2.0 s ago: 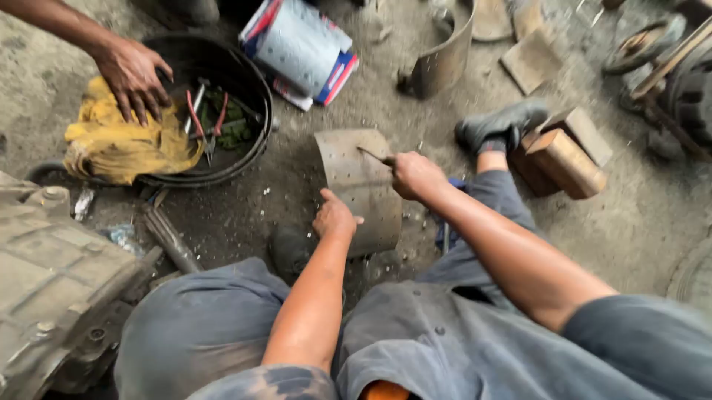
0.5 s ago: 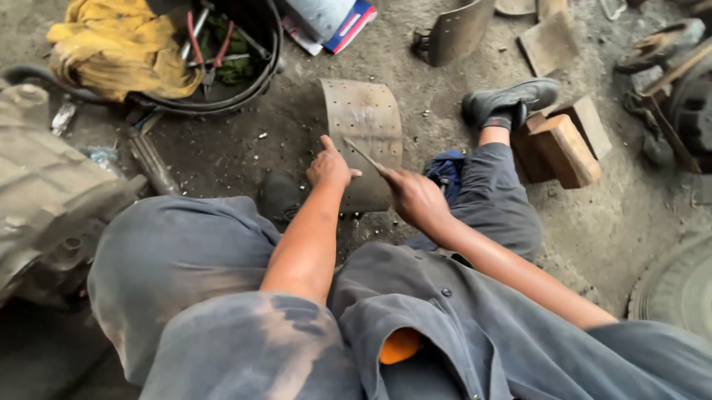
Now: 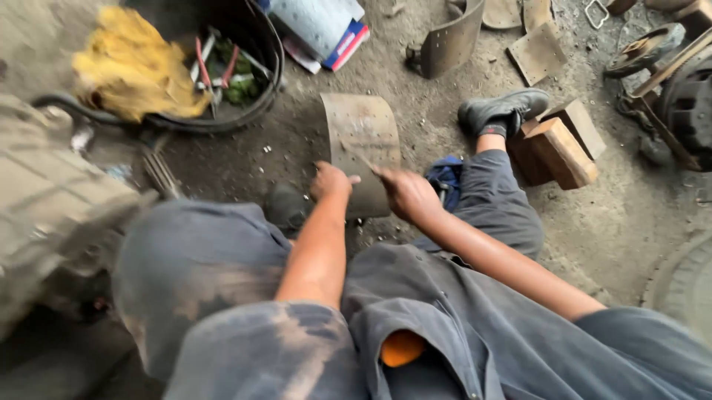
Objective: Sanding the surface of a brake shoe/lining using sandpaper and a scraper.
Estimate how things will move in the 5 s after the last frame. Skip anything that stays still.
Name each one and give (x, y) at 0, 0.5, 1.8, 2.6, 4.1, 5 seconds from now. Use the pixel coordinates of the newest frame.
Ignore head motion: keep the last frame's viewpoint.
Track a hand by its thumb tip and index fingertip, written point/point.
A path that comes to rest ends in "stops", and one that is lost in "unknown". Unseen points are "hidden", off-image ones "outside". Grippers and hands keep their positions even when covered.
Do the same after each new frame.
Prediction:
dark-handled metal scraper: (373, 168) (375, 182) (417, 202) (422, 190) (408, 167) (379, 145)
curved perforated rusty brake shoe: (362, 152) (361, 151) (381, 159) (371, 158) (358, 156) (354, 155)
left hand: (357, 180)/(315, 164) (354, 183)/(321, 174) (369, 189)/(354, 135) (359, 203)/(355, 144) (338, 144)/(316, 147) (338, 140)/(320, 147)
right hand: (389, 185)/(374, 168) (387, 196)/(372, 176) (423, 225)/(419, 206) (432, 217)/(426, 197) (420, 186)/(411, 170) (394, 166)/(385, 147)

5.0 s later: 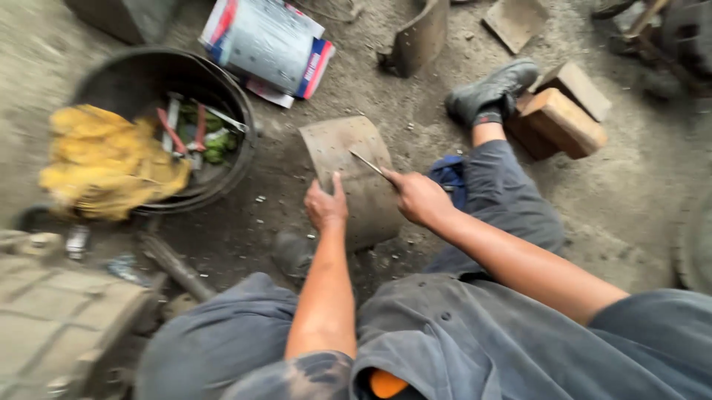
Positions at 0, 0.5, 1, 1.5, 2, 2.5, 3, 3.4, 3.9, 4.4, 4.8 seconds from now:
dark-handled metal scraper: (379, 171) (387, 184) (388, 185) (376, 172) (375, 157) (371, 158) (363, 168) (403, 139) (389, 193) (445, 185) (431, 201)
left hand: (335, 170)/(319, 179) (335, 173)/(316, 179) (333, 176)/(317, 182) (314, 180)/(312, 186) (331, 176)/(331, 185) (327, 177)/(327, 186) (358, 180)/(323, 179) (356, 180)/(320, 178) (325, 176)/(317, 174) (338, 186)/(324, 188) (345, 217)/(327, 211)
right hand: (400, 191)/(386, 171) (411, 209)/(393, 182) (413, 207)/(394, 183) (407, 186)/(386, 175) (395, 173)/(380, 158) (394, 177)/(375, 158) (387, 178)/(369, 164) (415, 151)/(396, 136) (416, 212)/(398, 189) (439, 215)/(436, 195) (433, 216)/(433, 210)

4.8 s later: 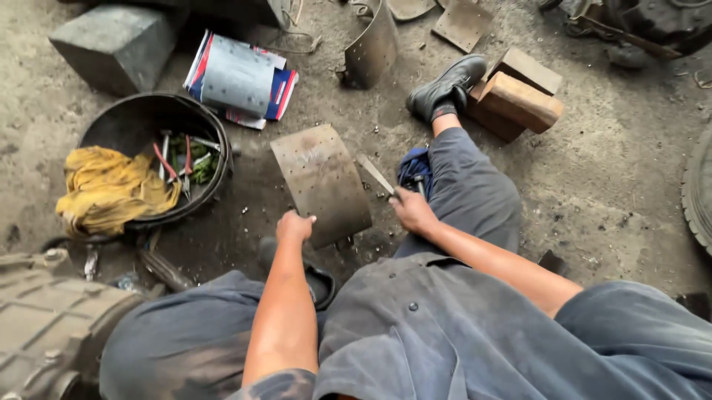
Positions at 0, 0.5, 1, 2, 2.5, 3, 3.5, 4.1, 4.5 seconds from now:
dark-handled metal scraper: (386, 184) (395, 184) (399, 189) (373, 175) (358, 146) (360, 151) (353, 168) (350, 166) (355, 178)
left hand: (315, 214)/(300, 212) (315, 212)/(297, 214) (146, 99)/(112, 101) (266, 145)/(248, 136) (315, 201)/(318, 173) (314, 206)/(316, 175) (303, 201)/(304, 180) (296, 195)/(295, 176) (294, 205)/(295, 183)
right hand: (390, 198)/(391, 193) (396, 195)/(398, 193) (401, 201)/(400, 191) (385, 187)/(380, 173) (370, 160)/(366, 150) (369, 160)/(366, 153) (369, 181)/(362, 170) (369, 183)/(360, 170) (370, 191)/(362, 180)

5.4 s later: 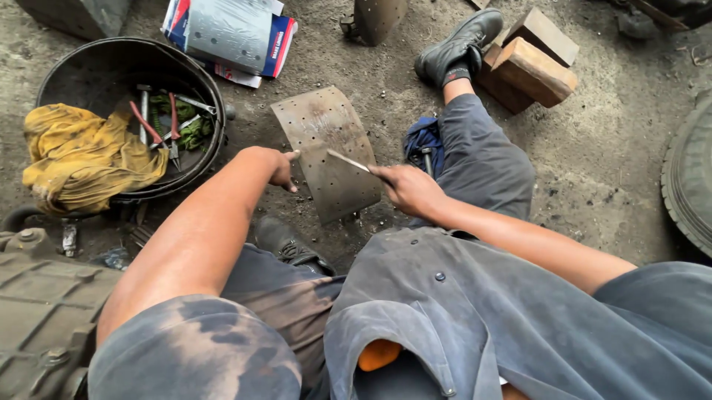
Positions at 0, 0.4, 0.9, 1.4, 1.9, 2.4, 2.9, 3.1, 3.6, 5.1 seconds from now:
dark-handled metal scraper: (362, 167) (346, 153) (339, 152) (342, 146) (404, 142) (405, 169) (401, 181) (407, 171) (404, 179) (411, 156)
left hand: (295, 192)/(299, 151) (297, 195)/(301, 155) (298, 201)/(301, 157) (296, 202)/(297, 161) (297, 186)/(299, 152) (267, 154)/(255, 124) (236, 155)/(220, 129) (248, 165)/(233, 139) (275, 172)/(262, 144) (298, 178)/(303, 136)
right hand: (384, 185)/(370, 168) (370, 170)/(356, 157) (362, 167)/(345, 155) (373, 159)/(355, 143) (407, 158)/(407, 141) (407, 184)/(409, 167) (402, 193)/(403, 179) (407, 184)/(409, 169) (406, 187)/(407, 178) (415, 173)/(414, 154)

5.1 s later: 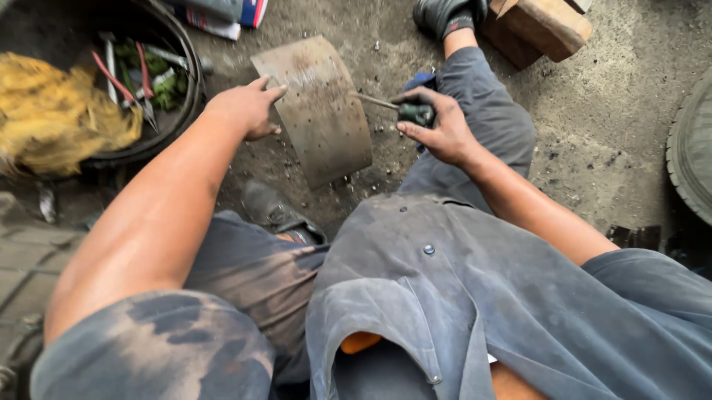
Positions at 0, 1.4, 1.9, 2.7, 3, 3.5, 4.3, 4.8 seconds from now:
dark-handled metal scraper: (395, 107) (373, 113) (354, 131) (358, 141) (358, 124) (363, 129) (373, 126) (362, 146)
left hand: (279, 132)/(283, 87) (313, 146)/(294, 92) (319, 166)/(294, 98) (317, 164)/(290, 90) stops
right hand: (399, 125)/(399, 104) (371, 101)/(375, 96) (348, 133)/(352, 129) (350, 139)/(356, 134) (351, 122)/(354, 118) (352, 134)/(356, 130) (354, 132)/(360, 129) (357, 140)/(361, 136)

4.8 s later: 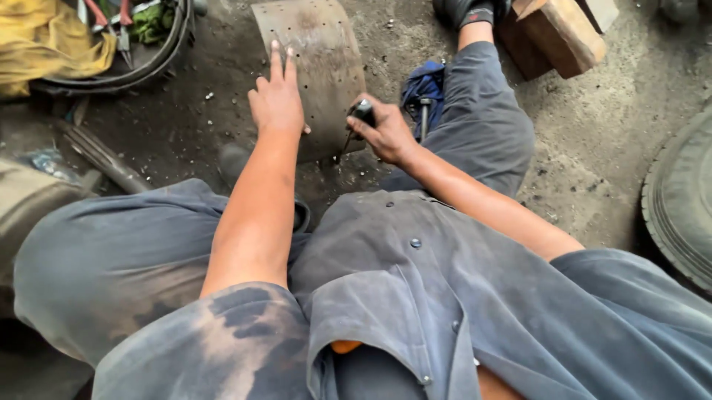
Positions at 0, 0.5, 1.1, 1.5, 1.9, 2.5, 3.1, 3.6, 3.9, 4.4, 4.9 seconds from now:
dark-handled metal scraper: (355, 123) (351, 113) (346, 129) (342, 113) (335, 122) (327, 119) (337, 121) (326, 138) (327, 135) (326, 132) (322, 125)
left hand: (304, 133)/(288, 49) (296, 121)/(290, 48) (295, 121)/(291, 47) (298, 126)/(293, 55) (297, 123)/(292, 52) (300, 127)/(295, 54) (298, 123)/(292, 47) stops
right hand: (350, 116)/(355, 113) (344, 113)/(347, 110) (340, 123)/(342, 121) (341, 110)/(343, 108) (327, 118)/(330, 113) (328, 117)/(331, 110) (330, 121)/(331, 116) (324, 130)/(325, 122) (324, 131)/(326, 124) (318, 136)/(320, 125) (315, 131)/(314, 122)

